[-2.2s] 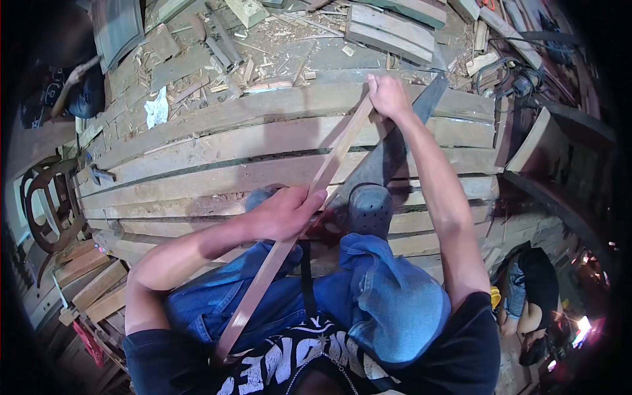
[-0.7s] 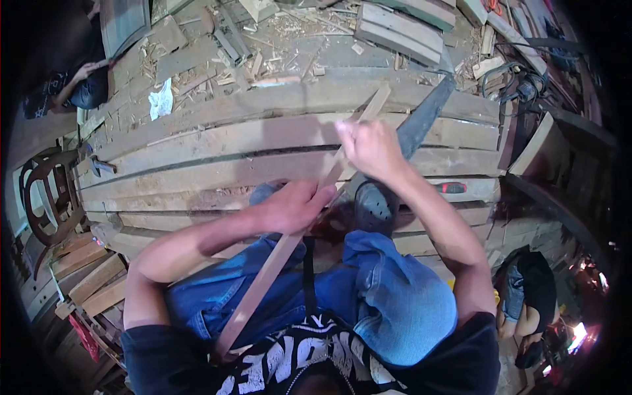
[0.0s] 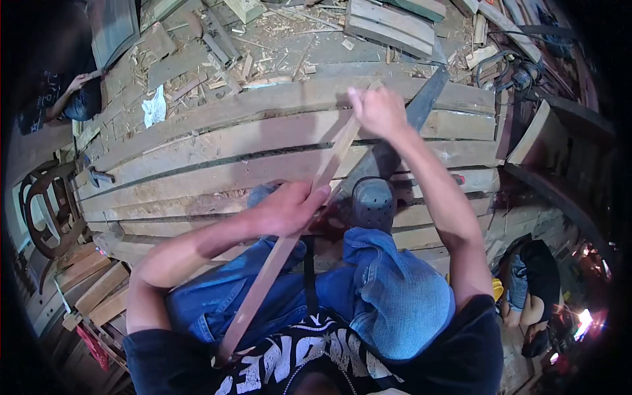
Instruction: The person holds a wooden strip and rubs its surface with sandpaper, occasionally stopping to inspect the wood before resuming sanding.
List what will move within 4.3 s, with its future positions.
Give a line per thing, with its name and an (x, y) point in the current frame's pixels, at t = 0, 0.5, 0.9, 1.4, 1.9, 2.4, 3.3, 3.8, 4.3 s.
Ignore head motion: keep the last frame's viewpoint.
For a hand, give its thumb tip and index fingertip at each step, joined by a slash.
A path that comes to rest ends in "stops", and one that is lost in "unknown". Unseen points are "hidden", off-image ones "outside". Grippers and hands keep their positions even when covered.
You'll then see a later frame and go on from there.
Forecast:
long wooden strip: (301, 217) (301, 213) (306, 212) (310, 210) (309, 207) (306, 208) (303, 216) (301, 220) (304, 214)
small piece of sandpaper: (355, 95) (346, 113) (358, 93) (363, 87) (355, 100) (342, 117) (340, 117) (345, 112) (340, 114)
right hand: (349, 95)/(360, 108) (343, 157)/(342, 122) (366, 114)/(357, 97) (371, 101)/(359, 87) (367, 118)/(358, 105) (359, 129)/(346, 117) (351, 148)/(344, 120) (352, 149)/(336, 122) (351, 141)/(337, 128)

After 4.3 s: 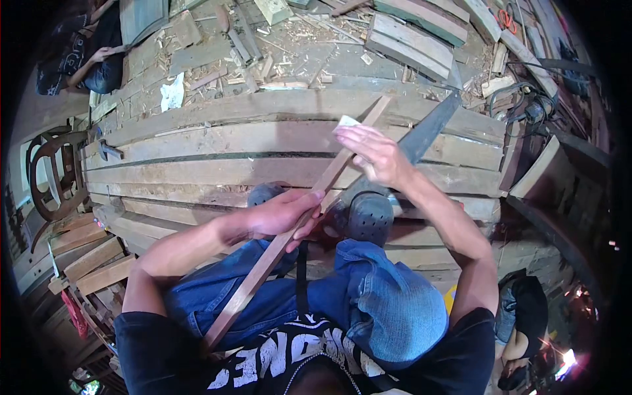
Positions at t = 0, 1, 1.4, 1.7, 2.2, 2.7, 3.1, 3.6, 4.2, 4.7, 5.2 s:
small piece of sandpaper: (347, 126) (331, 145) (359, 110) (347, 123) (348, 137) (364, 111) (360, 116) (352, 129) (374, 104) stops
right hand: (354, 154)/(342, 139) (348, 161)/(334, 154) (373, 131)/(361, 117) (359, 141)/(348, 128) (351, 171)/(339, 153) (370, 127)/(366, 118) (363, 133)/(355, 124) (359, 148)/(351, 141) (380, 114)/(378, 108) (377, 122)/(370, 103) (381, 110)/(373, 100)

